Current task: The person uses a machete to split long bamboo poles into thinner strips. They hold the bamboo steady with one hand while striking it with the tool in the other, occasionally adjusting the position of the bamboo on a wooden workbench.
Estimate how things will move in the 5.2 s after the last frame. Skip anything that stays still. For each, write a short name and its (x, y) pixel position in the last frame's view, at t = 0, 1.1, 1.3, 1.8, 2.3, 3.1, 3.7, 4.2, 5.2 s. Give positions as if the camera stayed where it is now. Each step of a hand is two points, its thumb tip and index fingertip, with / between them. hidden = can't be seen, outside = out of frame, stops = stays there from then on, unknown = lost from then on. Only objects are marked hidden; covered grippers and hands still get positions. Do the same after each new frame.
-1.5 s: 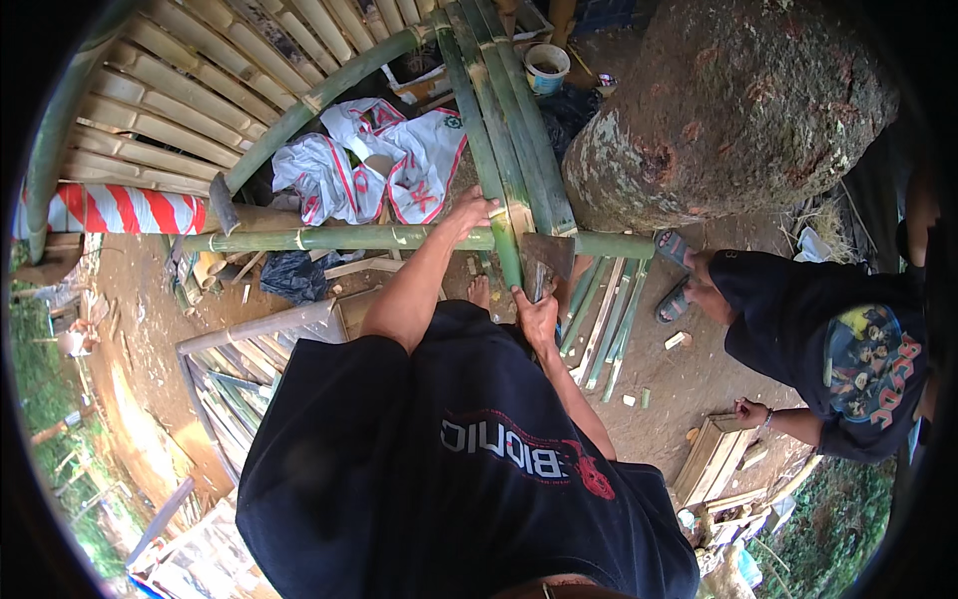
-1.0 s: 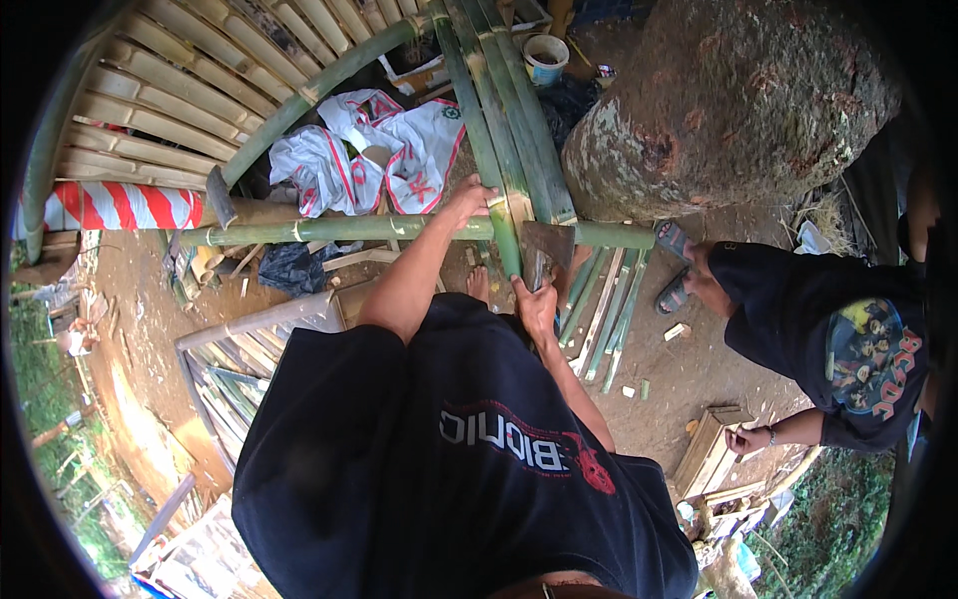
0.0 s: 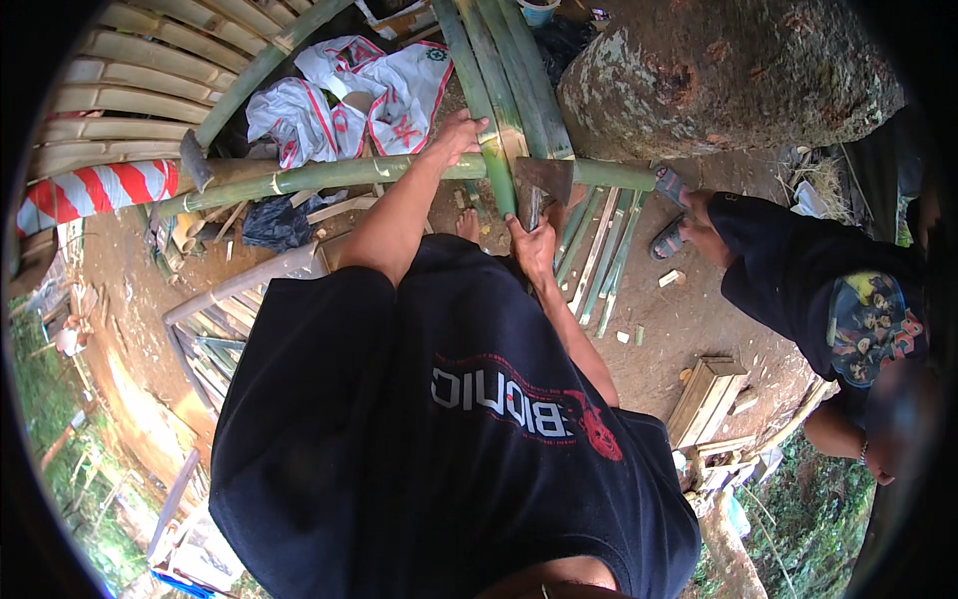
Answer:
hatchet with broad steel blade: (537, 195) (518, 162) (527, 160) (528, 157) (535, 178) (561, 192) (589, 255) (584, 240) (498, 6)
left hand: (489, 119)/(489, 117) (496, 122)/(496, 120) (496, 119)/(495, 116) (492, 119)/(492, 117) (494, 116)/(493, 112) (433, 166)/(432, 165) outside (440, 163)/(438, 158) outside
right hand: (510, 217)/(519, 229) (523, 191)/(539, 184) (522, 188)/(538, 181) (521, 190)/(537, 184) (523, 191)/(537, 180) (545, 216)/(559, 215) (574, 283)/(580, 292) (558, 262)/(563, 264) (470, 15)/(488, 22)

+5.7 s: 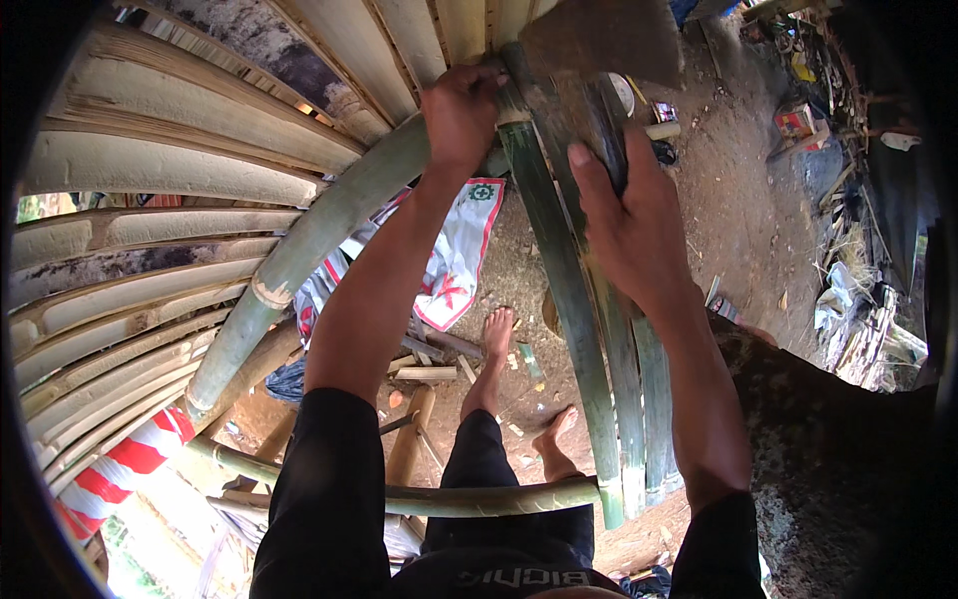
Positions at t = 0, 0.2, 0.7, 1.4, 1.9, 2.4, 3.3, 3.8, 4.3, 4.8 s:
hatchet with broad steel blade: (587, 90) (520, 54) outside outside (387, 41) (397, 70) (411, 52) (555, 167) (617, 365) hidden
green bamboo slat: (566, 288) (566, 288) (566, 288) (579, 305) (589, 310) (596, 317) (599, 311) (598, 303) (592, 318) (592, 318)
left hand: (494, 79)/(495, 72) (496, 85)/(499, 77) (511, 151)/(492, 131) (541, 222)/(542, 222) (538, 222)/(538, 225) (536, 219)/(536, 223) (547, 217)/(543, 226) (546, 217)/(546, 217) (429, 380)/(431, 359) (525, 531)/(516, 519)
right hand: (579, 153)/(601, 145) (554, 132)/(582, 128) (560, 124)/(587, 123) (537, 125)/(565, 132) (522, 119)/(547, 134) (513, 124)/(534, 144) (525, 122)/(560, 140) (622, 205)/(645, 175) (631, 263)/(661, 221) (651, 531)/(652, 517)

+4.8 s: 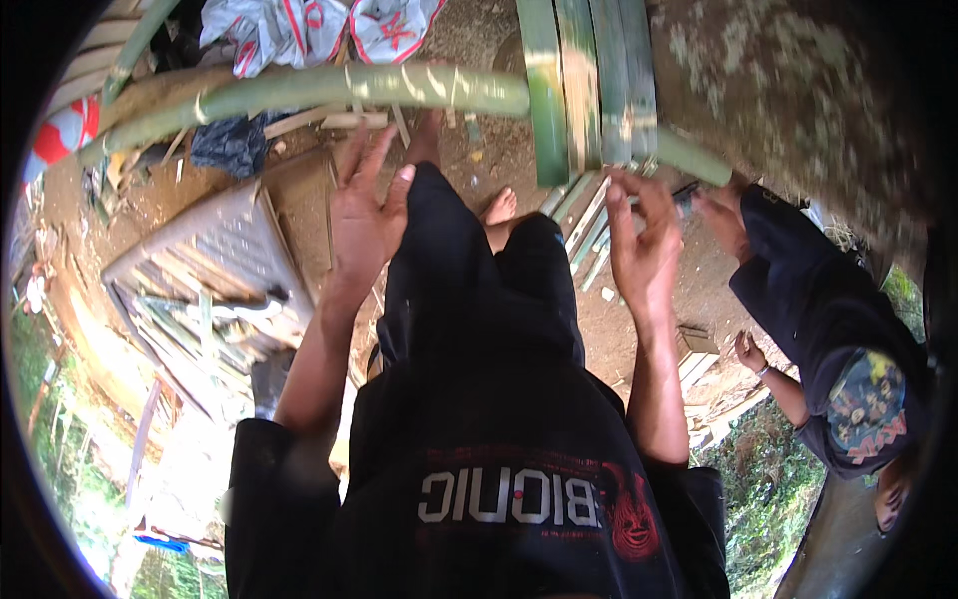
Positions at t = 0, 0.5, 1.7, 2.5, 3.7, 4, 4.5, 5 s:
long green bamboo slat: (205, 326) (205, 326) (232, 346) (223, 367) (250, 302) (407, 261) (480, 28) outside
left hand: (414, 172)/(403, 137) (366, 331)/(357, 316) (218, 354)/(226, 359) (214, 375)/(217, 352) (271, 389)/(291, 341) (419, 311)/(430, 286) (485, 76)/(471, 38) outside
right hand: (621, 191)/(620, 171) (613, 288)/(615, 261) (267, 345)/(263, 311) (259, 394)/(235, 384) (438, 427)/(456, 392) (516, 414)/(524, 400) (518, 286)/(521, 250) (516, 160)/(513, 146)

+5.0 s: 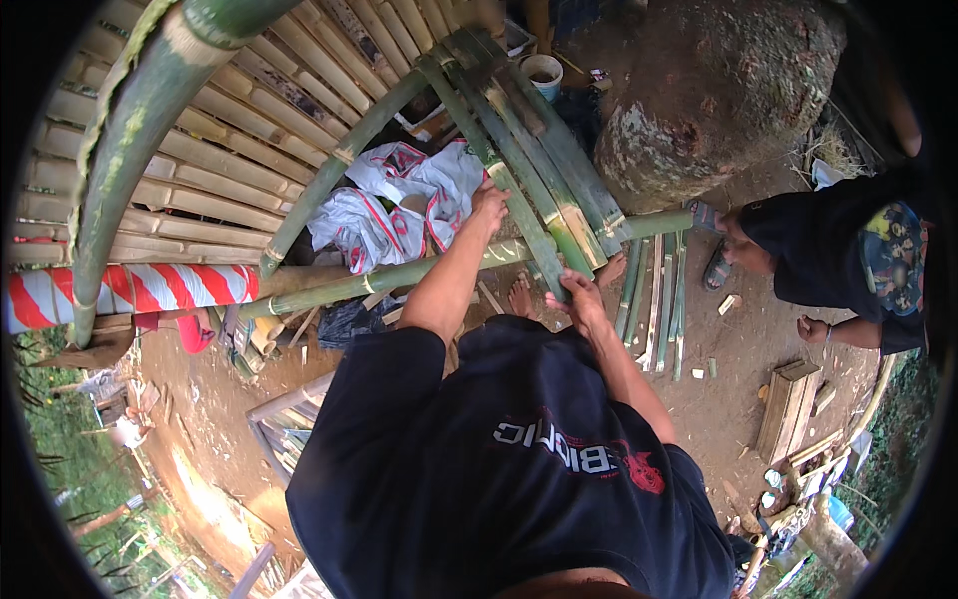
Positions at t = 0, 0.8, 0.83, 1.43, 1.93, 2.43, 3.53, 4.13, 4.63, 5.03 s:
left hand: (507, 192)/(502, 179) (507, 180)/(504, 174) (506, 180)/(504, 174) (510, 176)/(509, 171) (508, 174)/(506, 168) (507, 172)/(505, 171) (499, 173)/(498, 171) (488, 306)/(484, 317) (533, 359)/(538, 352) unknown
right hand: (561, 279)/(559, 273) (571, 293)/(569, 292) (572, 292)/(569, 292) (573, 292)/(570, 293) (574, 293)/(570, 294) (572, 292)/(569, 293) (569, 290)/(568, 293) (589, 296)/(585, 297) (649, 319)/(649, 323) (680, 344)/(681, 343)

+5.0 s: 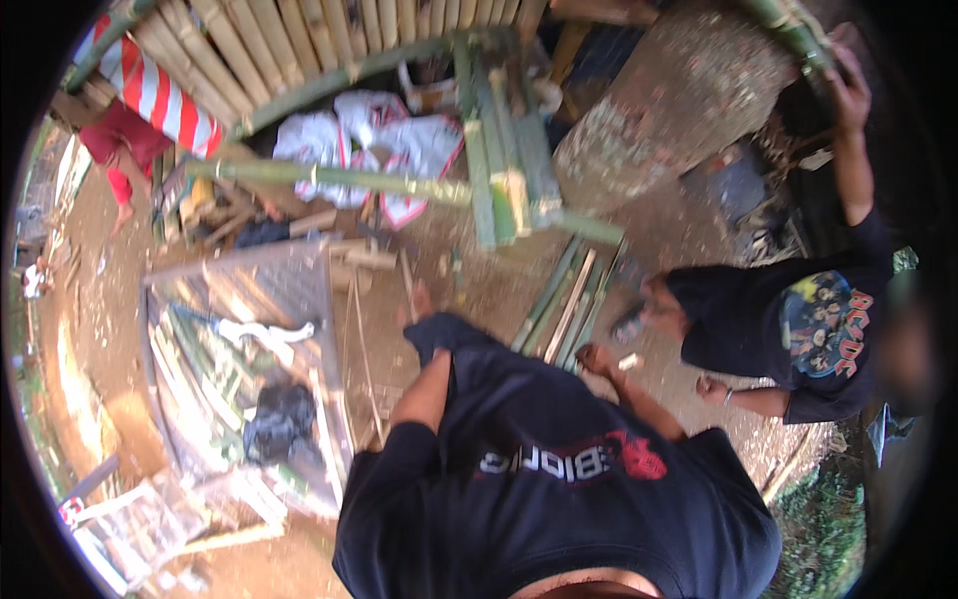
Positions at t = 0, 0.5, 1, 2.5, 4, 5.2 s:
right hand: (575, 354)/(576, 355) (561, 359)/(565, 360) (557, 350)/(558, 353) (543, 351)/(546, 351) (541, 316)/(539, 310) (484, 222)/(477, 228)

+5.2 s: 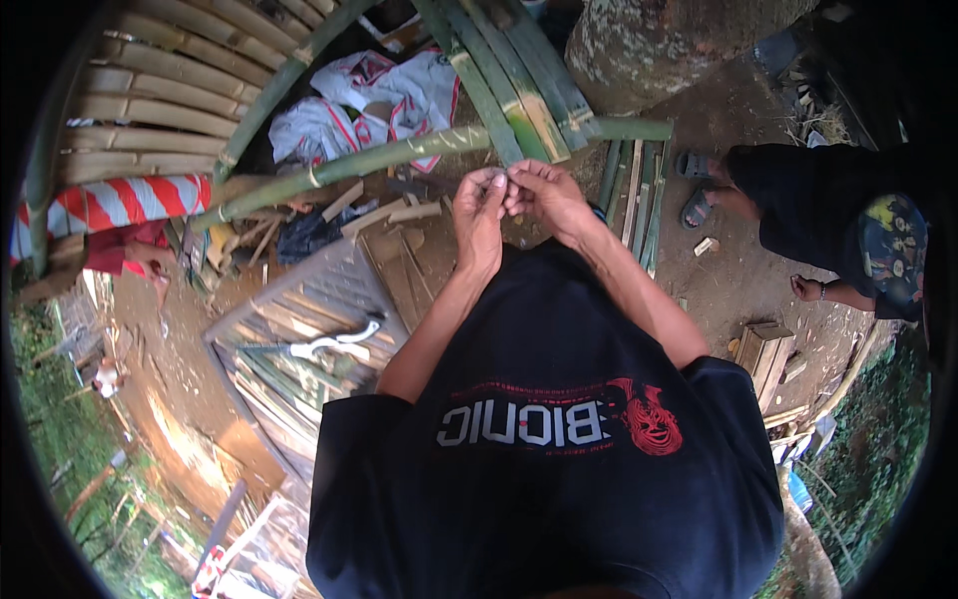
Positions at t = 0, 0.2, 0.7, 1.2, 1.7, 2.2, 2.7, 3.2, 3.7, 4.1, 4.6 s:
hatchet with broad steel blade: hidden outside outside outside (569, 125) (570, 154) (524, 108) (524, 96) (568, 140) (558, 168) (534, 147)
left hand: (500, 173)/(502, 169) (479, 148)/(484, 151) (425, 157)/(426, 154) (433, 171)/(433, 166) (495, 123)/(492, 123) (494, 127)/(491, 122) (493, 130)/(494, 122) (494, 133)/(496, 126) (480, 106)/(464, 107) (480, 88)/(482, 94) (480, 90)/(483, 96)
right hand: (514, 169)/(509, 178) (493, 151)/(487, 160) (479, 13)/(493, 5) outside (564, 184)/(571, 182) (564, 210)/(574, 207) (535, 159)/(552, 163) (532, 147)/(550, 148) (569, 190)/(582, 195) (551, 214)/(561, 217) (525, 192)/(543, 191)

